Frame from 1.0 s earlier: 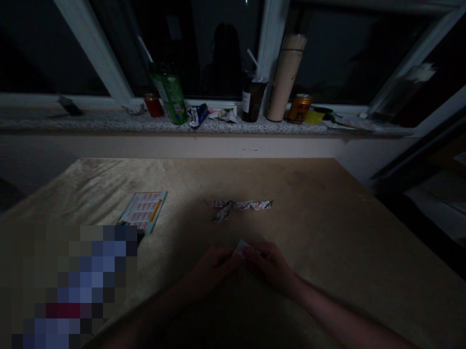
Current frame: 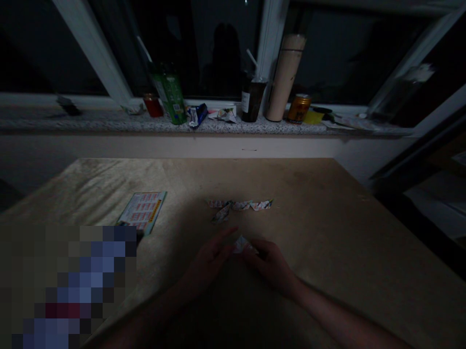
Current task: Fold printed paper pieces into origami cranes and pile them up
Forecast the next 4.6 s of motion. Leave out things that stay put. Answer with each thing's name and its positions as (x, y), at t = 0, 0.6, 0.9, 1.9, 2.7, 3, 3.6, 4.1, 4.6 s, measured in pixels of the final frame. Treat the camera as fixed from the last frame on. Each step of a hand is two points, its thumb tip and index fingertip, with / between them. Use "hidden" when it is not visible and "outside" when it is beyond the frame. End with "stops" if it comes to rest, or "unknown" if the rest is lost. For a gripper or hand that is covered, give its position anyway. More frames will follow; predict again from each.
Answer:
left hand: (233, 246)/(236, 228) (238, 253)/(238, 271) (238, 253)/(238, 272) (237, 259)/(243, 241) (241, 259)/(245, 240) (241, 259)/(245, 239) (237, 255)/(245, 241) (233, 251)/(242, 255) (231, 256)/(238, 257)
right hand: (242, 250)/(244, 262) (241, 254)/(244, 269) (243, 252)/(246, 270) (247, 247)/(257, 268) (244, 257)/(242, 245) (245, 257)/(242, 246) (248, 257)/(239, 244) (247, 261)/(238, 249) (242, 264)/(233, 254)

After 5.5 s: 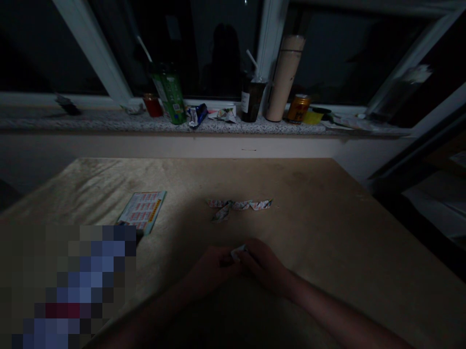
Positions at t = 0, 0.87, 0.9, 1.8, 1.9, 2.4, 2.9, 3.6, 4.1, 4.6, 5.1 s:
small folded printed paper crane: (238, 253) (236, 263) (236, 263) (241, 246) (242, 246) (240, 253) (238, 261) (240, 262) (241, 250) (237, 251) (239, 254)
left hand: (244, 268)/(243, 274) (245, 274)/(244, 282) (245, 275)/(244, 282) (235, 249)/(243, 258) (236, 249)/(243, 262) (236, 249)/(237, 267) (247, 270)/(240, 287) (247, 273)/(243, 288) (236, 247)/(239, 241) (235, 248)/(240, 245) (233, 248)/(238, 247)
right hand: (239, 254)/(242, 264) (237, 255)/(241, 276) (237, 255)/(240, 276) (237, 258)/(252, 274) (238, 259)/(254, 275) (243, 246)/(248, 264) (240, 250)/(243, 265) (240, 249)/(245, 264) (244, 244)/(248, 256) (239, 250)/(237, 258) (243, 250)/(239, 261)

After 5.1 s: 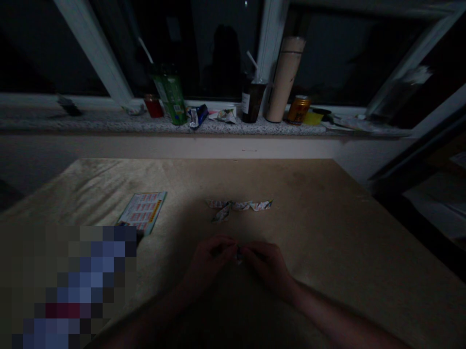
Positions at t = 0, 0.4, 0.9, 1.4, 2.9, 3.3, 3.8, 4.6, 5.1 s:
left hand: (234, 248)/(238, 248) (234, 248)/(237, 247) (232, 246)/(234, 244) (242, 271)/(234, 249) (236, 248)/(227, 232) (237, 250)/(239, 262) (237, 249)/(239, 272) (240, 252)/(234, 271) (237, 249)/(236, 272)
right hand: (243, 250)/(239, 261) (244, 250)/(241, 260) (251, 242)/(249, 254) (249, 247)/(245, 255) (243, 248)/(239, 254) (246, 247)/(245, 259) (241, 251)/(242, 264) (246, 245)/(243, 255) (245, 247)/(245, 265)

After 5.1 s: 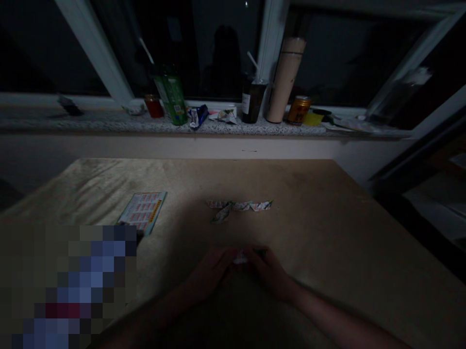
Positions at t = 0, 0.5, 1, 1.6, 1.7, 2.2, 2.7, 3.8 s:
small folded printed paper crane: (241, 256) (239, 253) (243, 246) (242, 248) (241, 249) (238, 251) (236, 252) (240, 241)
left hand: (237, 249)/(236, 273) (244, 256)/(237, 276) (238, 247)/(242, 267) (237, 246)/(238, 268) (240, 249)/(240, 271) (241, 250)/(244, 256) (239, 248)/(239, 262) (235, 243)/(240, 247)
right hand: (245, 247)/(244, 266) (245, 246)/(247, 268) (242, 246)/(244, 264) (245, 243)/(251, 261) (246, 244)/(251, 261) (252, 240)/(254, 260) (243, 248)/(240, 252) (259, 232)/(250, 230)

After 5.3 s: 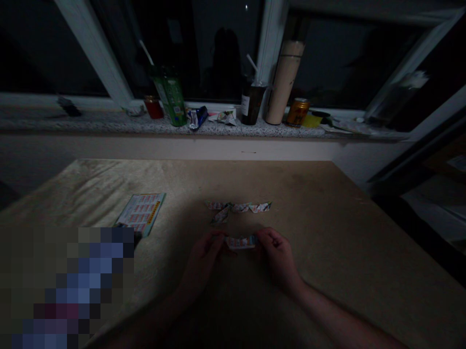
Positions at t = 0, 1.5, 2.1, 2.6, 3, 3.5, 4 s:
small folded printed paper crane: (241, 242) (240, 216) (241, 217) (242, 219) (243, 219) (241, 224) (241, 224)
left hand: (223, 235)/(227, 237) (227, 219)/(234, 217) (229, 220)/(234, 216) (229, 221)/(236, 218) (231, 221)/(238, 217) (223, 242)/(234, 236) (205, 268)/(213, 249)
right hand: (259, 232)/(257, 240) (254, 215)/(252, 216) (257, 213)/(254, 214) (256, 216)/(254, 217) (256, 216)/(254, 218) (262, 217)/(259, 220) (232, 267)/(220, 255)

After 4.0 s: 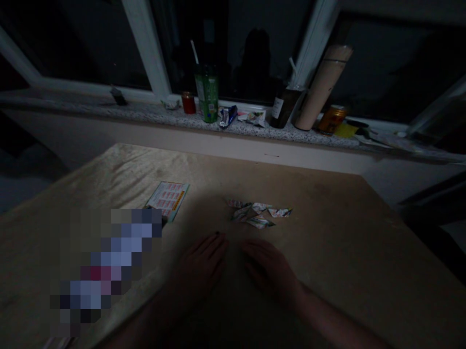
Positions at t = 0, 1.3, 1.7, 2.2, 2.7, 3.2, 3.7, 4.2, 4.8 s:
flat printed paper sheet: (167, 199) (167, 199) (167, 199) (167, 203) (175, 213) (188, 228) (209, 248) (234, 267) (255, 279)
left hand: (222, 260)/(230, 244) (187, 258)/(187, 245) unknown
right hand: (249, 264)/(239, 250) (186, 242)/(178, 234) (179, 232)/(167, 214) (176, 228)/(166, 209) (190, 236)/(174, 219) (205, 259)/(191, 239) (224, 290)/(210, 256) (248, 317)/(233, 274) (276, 337)/(256, 285)

